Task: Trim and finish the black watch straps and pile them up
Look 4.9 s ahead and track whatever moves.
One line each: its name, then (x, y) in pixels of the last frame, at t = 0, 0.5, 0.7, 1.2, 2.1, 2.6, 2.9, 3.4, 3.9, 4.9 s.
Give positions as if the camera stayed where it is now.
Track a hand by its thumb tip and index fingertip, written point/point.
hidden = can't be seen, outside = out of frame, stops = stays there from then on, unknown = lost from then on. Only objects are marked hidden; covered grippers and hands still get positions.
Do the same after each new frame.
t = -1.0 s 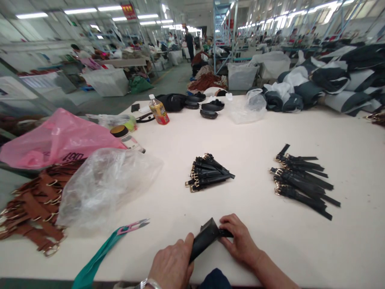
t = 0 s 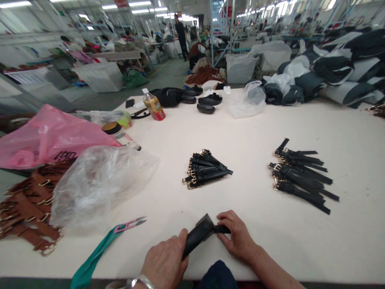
black electric trimmer: (197, 235) (191, 240) (202, 232) (176, 245) (187, 258) (186, 261) (190, 259) (192, 256) (189, 258) (194, 252)
black strap with gold buckle: (223, 230) (221, 230) (226, 229) (213, 234) (221, 238) (221, 239) (221, 238) stops
left hand: (181, 256)/(186, 234) (174, 260)/(178, 237) (187, 254)/(190, 232) (159, 270)/(162, 247) outside/(175, 259) outside/(174, 260) outside/(178, 258) (169, 285)/(181, 256) outside/(178, 257) (168, 280)/(182, 254)
right hand: (222, 234)/(219, 227) (222, 234)/(218, 228) (223, 233)/(218, 226) (221, 233)/(217, 234) (215, 242)/(212, 248) (208, 239)/(209, 243) (207, 233)/(207, 237) (212, 233)/(208, 234) (211, 241)/(207, 242) (216, 241)/(212, 242)

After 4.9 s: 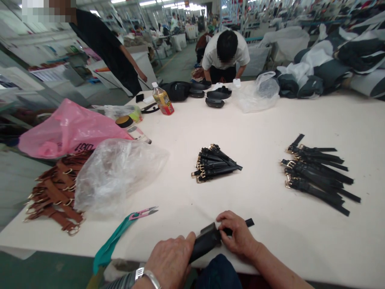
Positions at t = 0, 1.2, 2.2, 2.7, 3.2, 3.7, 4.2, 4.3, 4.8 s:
black electric trimmer: (203, 243) (203, 248) (184, 243) (198, 242) (185, 243) (188, 242) (192, 239) (198, 238) (209, 229)
black strap with gold buckle: (231, 230) (230, 230) (229, 231) (231, 233) (221, 233) (216, 237) (215, 223) (217, 220) (222, 216)
left hand: (179, 267)/(192, 244) (180, 271)/(191, 246) (163, 266)/(172, 243) (181, 264)/(187, 243) (170, 267)/(173, 253) (172, 267)/(176, 255) (175, 264)/(180, 247) (180, 263)/(185, 241) (196, 249)/(198, 230)
right hand: (225, 234)/(220, 234) (225, 233)/(221, 234) (229, 228)/(219, 228) (224, 237)/(224, 234) (227, 217)/(221, 207) (220, 218)/(215, 218) (222, 211)/(221, 213) stops

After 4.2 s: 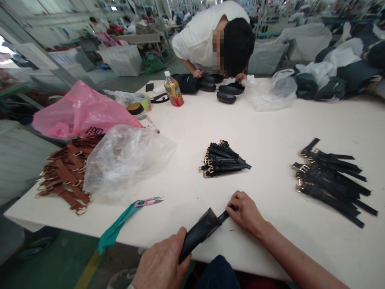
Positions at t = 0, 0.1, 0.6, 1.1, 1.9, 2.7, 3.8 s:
black electric trimmer: (199, 232) (205, 231) (217, 224) (215, 229) (210, 227) (206, 217) (193, 224)
black strap with gold buckle: (221, 218) (223, 216) (229, 213) (227, 212) (226, 213) (218, 220) (243, 211)
left hand: (182, 254)/(186, 238) (187, 254)/(192, 233) (203, 242)/(204, 224) (203, 248)/(205, 224) (198, 246)/(199, 226) (197, 233)/(195, 220) (182, 244)/(180, 229)
right hand: (229, 207)/(228, 210) (230, 207)/(228, 209) (230, 206)/(229, 209) (230, 205)/(230, 209) (231, 206)/(231, 210) (232, 205)/(231, 210) (253, 223)/(249, 216)

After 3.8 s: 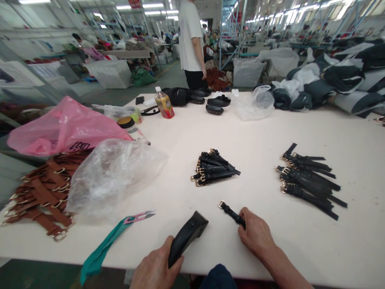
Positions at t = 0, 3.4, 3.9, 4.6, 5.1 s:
black electric trimmer: (187, 235) hidden hidden (201, 246) (202, 244)
black strap with gold buckle: hidden (210, 177) (223, 224) (229, 229) (231, 227)
right hand: (246, 227)/(242, 221) (215, 182)/(211, 179) (218, 228)/(214, 222) (223, 234)/(219, 232) (219, 233)/(216, 229)

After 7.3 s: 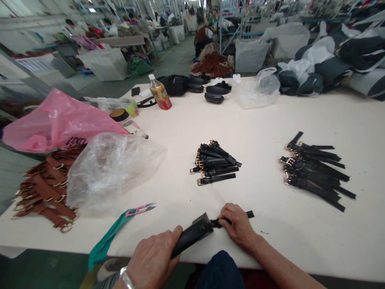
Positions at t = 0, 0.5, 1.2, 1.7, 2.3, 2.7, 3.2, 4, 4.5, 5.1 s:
black electric trimmer: (192, 234) (191, 236) (193, 233) (190, 243) (194, 243) (194, 244) (186, 249) (194, 247) (200, 243) (202, 241)
black strap with gold buckle: (230, 220) (230, 220) (231, 222) (229, 228) (227, 232) (227, 233) (212, 241) (216, 227) stops
left hand: (173, 255)/(183, 233) (173, 255)/(180, 233) (176, 252)/(181, 235) (170, 267)/(177, 245) (176, 268)/(180, 243) (177, 269)/(180, 244) (170, 275)/(174, 256) (178, 271)/(181, 246) (183, 268)/(189, 242) (183, 269)/(189, 240)
right hand: (221, 220)/(221, 223) (220, 220)/(220, 223) (226, 228)/(219, 221) (219, 227)/(219, 228) (222, 235)/(217, 230) (226, 236)/(224, 231) (220, 235)/(219, 241) (223, 230)/(218, 221) (226, 227)/(219, 222) (223, 228)/(221, 230)

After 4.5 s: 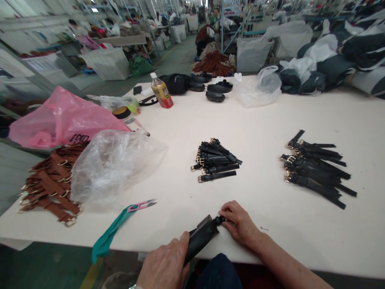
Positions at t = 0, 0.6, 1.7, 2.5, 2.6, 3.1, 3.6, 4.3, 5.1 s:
black electric trimmer: (200, 238) (199, 237) (203, 237) (185, 236) (176, 226) (165, 215) (161, 215) (156, 219) (156, 219)
black strap with gold buckle: (218, 222) (217, 222) (219, 222) (207, 237) (207, 237) (205, 236) (205, 236) (205, 233) (213, 221)
pink thread snips with green ribbon: (142, 206) (142, 206) (142, 206) (142, 206) (142, 206) (142, 206) (142, 206) (169, 214) (212, 218)
left hand: (183, 261)/(190, 236) (183, 262)/(190, 235) (183, 260)/(191, 235) (173, 256)/(176, 240) (170, 245)/(170, 231) (165, 228)/(164, 218) (152, 220)/(153, 206) (162, 225)/(165, 214) (209, 223)/(212, 219)
right hand: (226, 223)/(219, 218) (223, 224)/(221, 226) (223, 212)/(223, 216) (217, 207)/(217, 210) stops

